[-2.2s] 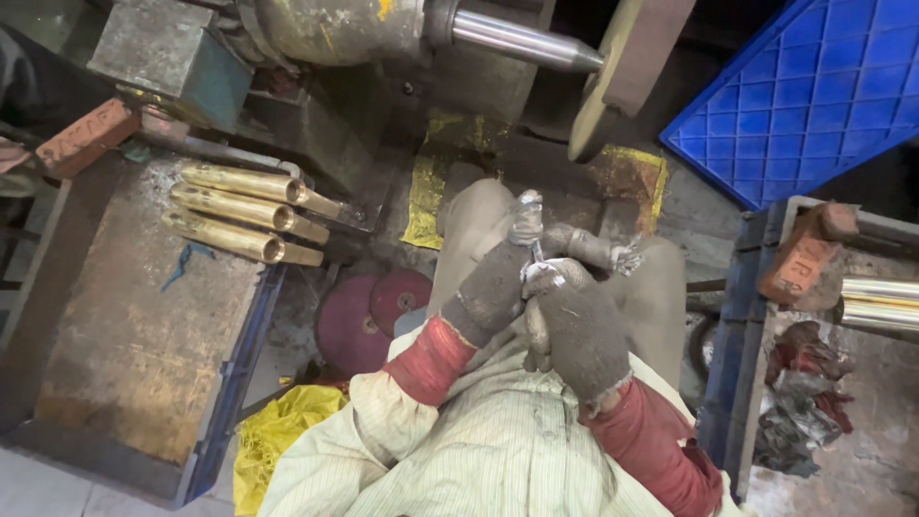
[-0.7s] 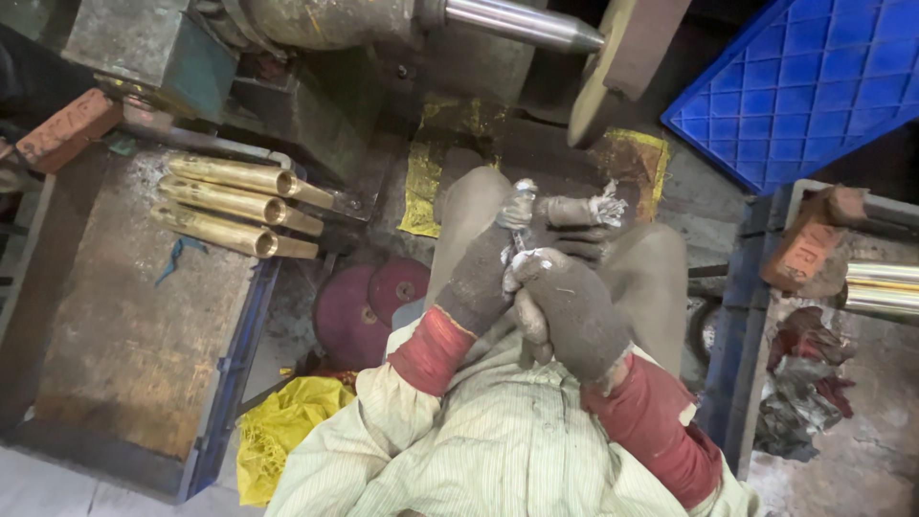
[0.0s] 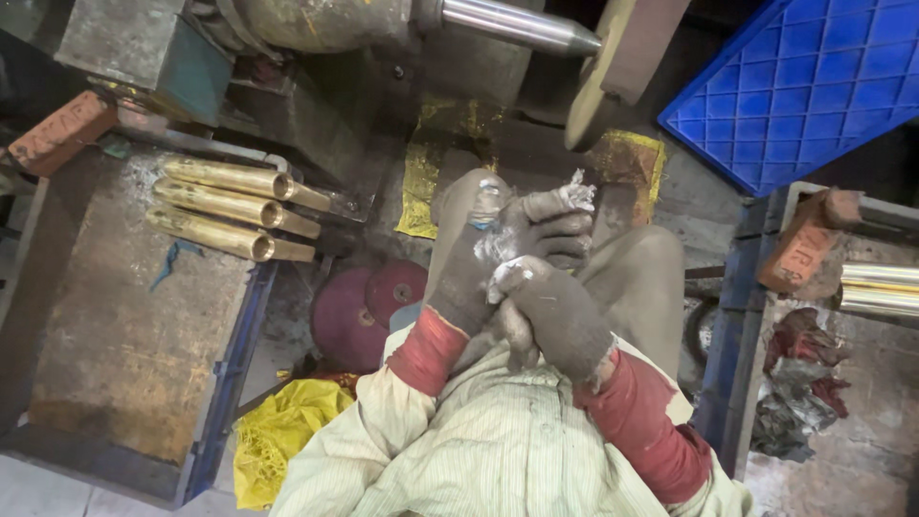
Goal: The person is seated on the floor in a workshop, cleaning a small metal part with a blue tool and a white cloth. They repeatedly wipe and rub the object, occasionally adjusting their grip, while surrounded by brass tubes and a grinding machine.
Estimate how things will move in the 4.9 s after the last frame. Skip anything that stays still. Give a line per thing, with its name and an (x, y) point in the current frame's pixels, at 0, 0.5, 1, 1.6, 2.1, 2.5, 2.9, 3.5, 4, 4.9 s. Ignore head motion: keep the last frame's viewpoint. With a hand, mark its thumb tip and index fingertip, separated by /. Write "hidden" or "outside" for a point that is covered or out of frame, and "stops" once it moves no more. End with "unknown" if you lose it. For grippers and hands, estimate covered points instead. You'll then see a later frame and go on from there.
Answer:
thin metal blade: (515, 242) (513, 242) (514, 246) (514, 245) (519, 245) (530, 243) (513, 237) (516, 241) (533, 237) (521, 232)
left hand: (487, 193)/(573, 210) (503, 203)/(545, 198) (513, 203)/(557, 209) (516, 204)/(556, 214) (526, 200)/(573, 224) (524, 211)/(548, 224) (513, 196)/(529, 225) (525, 194)/(576, 225) (532, 210)/(566, 236) (518, 191)/(534, 223)
right hand: (518, 288)/(500, 291) (542, 278)/(514, 283) (522, 288)/(510, 294) (532, 274)/(512, 290) (530, 278)/(511, 284) (529, 274)/(515, 272) (525, 265)/(508, 280) (544, 270)/(509, 277) (537, 261)/(519, 275) (536, 253)/(513, 278)

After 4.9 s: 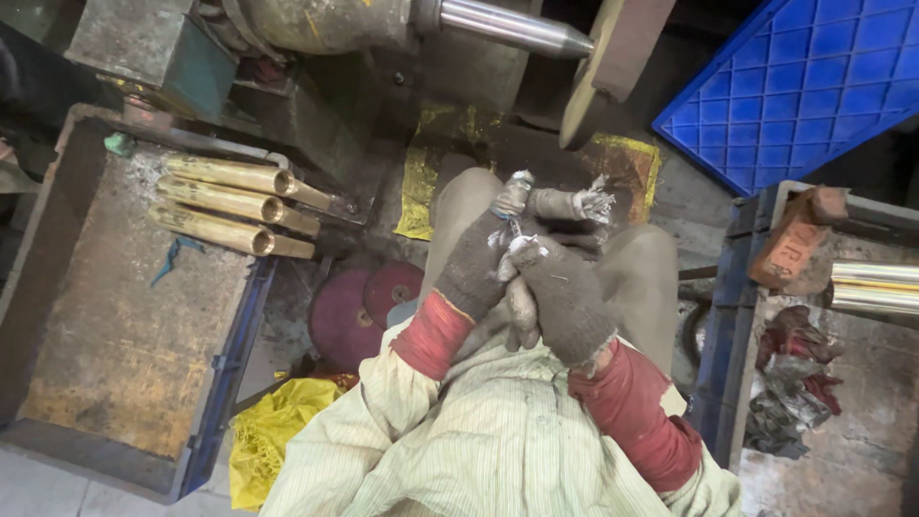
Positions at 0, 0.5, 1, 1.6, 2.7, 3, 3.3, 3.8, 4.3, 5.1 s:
thin metal blade: (517, 230) (524, 228) (505, 227) (512, 230) (509, 232) (518, 230) (533, 236) (535, 240) (532, 240) (526, 240)
left hand: (514, 189)/(530, 220) (531, 189)/(561, 221) (507, 184)/(541, 206) (519, 176)/(530, 225) (512, 177)/(578, 200) (523, 174)/(573, 207) (539, 190)/(576, 230) (539, 206)/(553, 223) (509, 176)/(598, 201) (536, 199)/(587, 224)
right hand: (531, 250)/(509, 275) (527, 259)/(509, 274) (518, 250)/(494, 275) (522, 259)/(499, 271) (526, 267)/(503, 280) (527, 268)/(505, 270) (529, 269)/(511, 273) (539, 262)/(514, 287) (531, 272)/(513, 286) (531, 273)/(506, 284)

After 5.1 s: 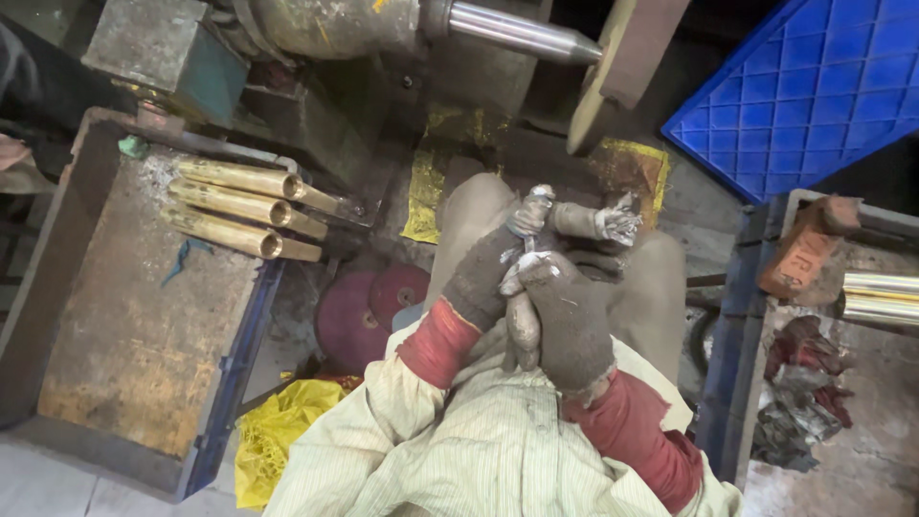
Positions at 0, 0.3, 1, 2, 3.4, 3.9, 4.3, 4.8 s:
thin metal blade: (530, 246) (548, 240) (592, 226) (589, 222) (615, 211) (760, 293) (843, 340) outside
left hand: (540, 205)/(591, 230) (510, 180)/(580, 200) (593, 228)/(535, 142) (565, 239)/(569, 234) (488, 189)/(557, 182) (494, 196)/(557, 191) (504, 215)/(525, 214) (527, 219)/(547, 223)
right hand: (534, 278)/(510, 289) (526, 287)/(502, 297) (560, 255)/(548, 227) (546, 262)/(533, 236) (614, 224)/(557, 221) (637, 228)/(579, 242) (686, 233)/(653, 217) (886, 384)/(870, 378)

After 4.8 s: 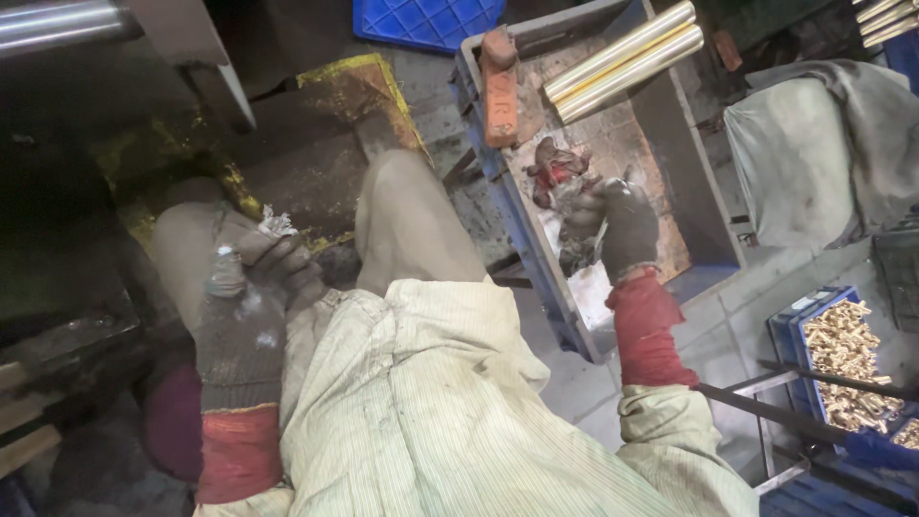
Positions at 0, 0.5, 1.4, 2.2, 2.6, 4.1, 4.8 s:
thin metal blade: (626, 178) (599, 155) (545, 214) stops
left hand: (227, 261)/(266, 243) (227, 255)/(288, 246) (211, 249)/(305, 195) (285, 263)/(346, 247) (352, 295)/(356, 280) (335, 286)/(326, 249) (227, 269)/(329, 236)
right hand: (613, 189)/(603, 190) (588, 169)/(591, 170) (293, 318)/(274, 272) (295, 296)/(283, 285) (275, 325)/(282, 314) (278, 291)/(264, 293) (274, 312)/(275, 308)

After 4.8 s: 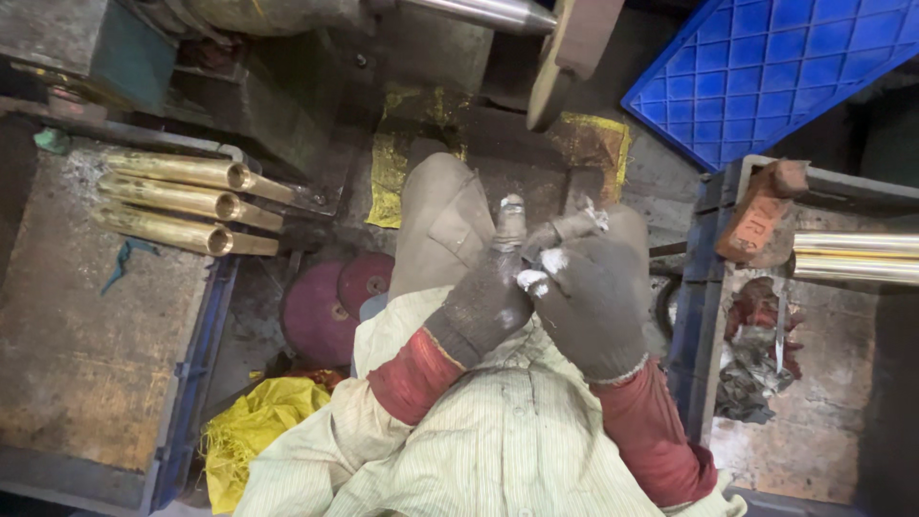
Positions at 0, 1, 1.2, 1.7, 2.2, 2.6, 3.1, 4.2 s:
blue cloth strip: hidden (533, 234) (555, 297) (527, 223) (525, 252) (526, 244) (527, 245) (516, 238)
left hand: (507, 218)/(582, 238) (491, 217)/(516, 226) (520, 287)/(520, 286) (482, 186)/(501, 208) (548, 244)/(520, 260) (551, 241)/(514, 224) (549, 237)/(505, 246) (534, 232)/(514, 212)
right hand: (533, 269)/(535, 267) (699, 263)/(663, 279) (867, 273)/(804, 294) (764, 298)/(738, 315) (584, 260)/(597, 207) (540, 293)/(529, 281) (551, 261)/(542, 247) (526, 260)/(512, 248)

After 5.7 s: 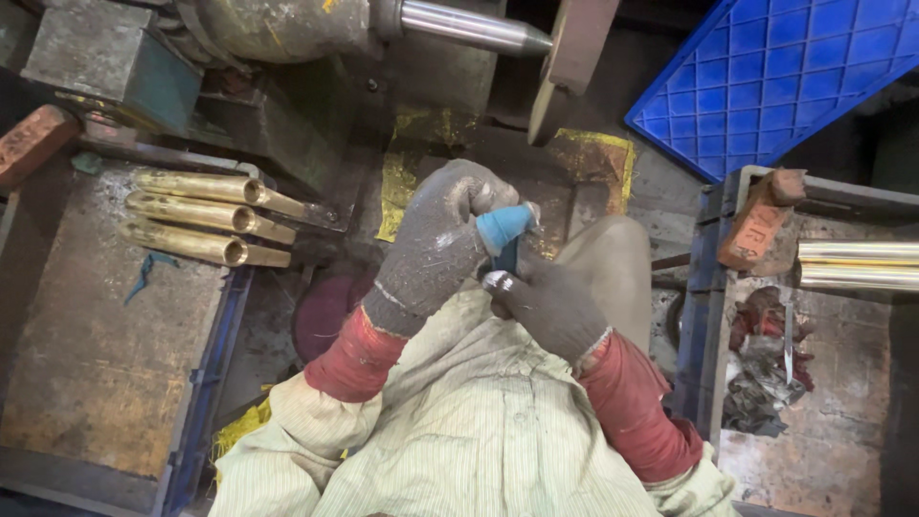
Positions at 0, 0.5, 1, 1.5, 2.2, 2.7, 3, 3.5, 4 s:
blue cloth strip: (504, 234) (496, 242) (493, 241) (491, 234) (500, 235) (478, 224) (484, 241) (492, 280) (487, 259)
left hand: (526, 214)/(490, 221) (496, 199)/(461, 215) (490, 200)/(483, 202) (470, 203)/(481, 190) (504, 227)/(485, 221) (484, 215)/(471, 217) (488, 238)/(484, 240) (493, 269)/(486, 249) (487, 257)/(492, 264)
right hand: (492, 279)/(493, 281) (522, 332)/(511, 338) (524, 342)/(510, 349) (536, 315)/(522, 324) (518, 250)/(510, 246) (508, 266)/(521, 238) (493, 262)/(499, 215) (497, 257)/(500, 257) (488, 254)/(492, 235)

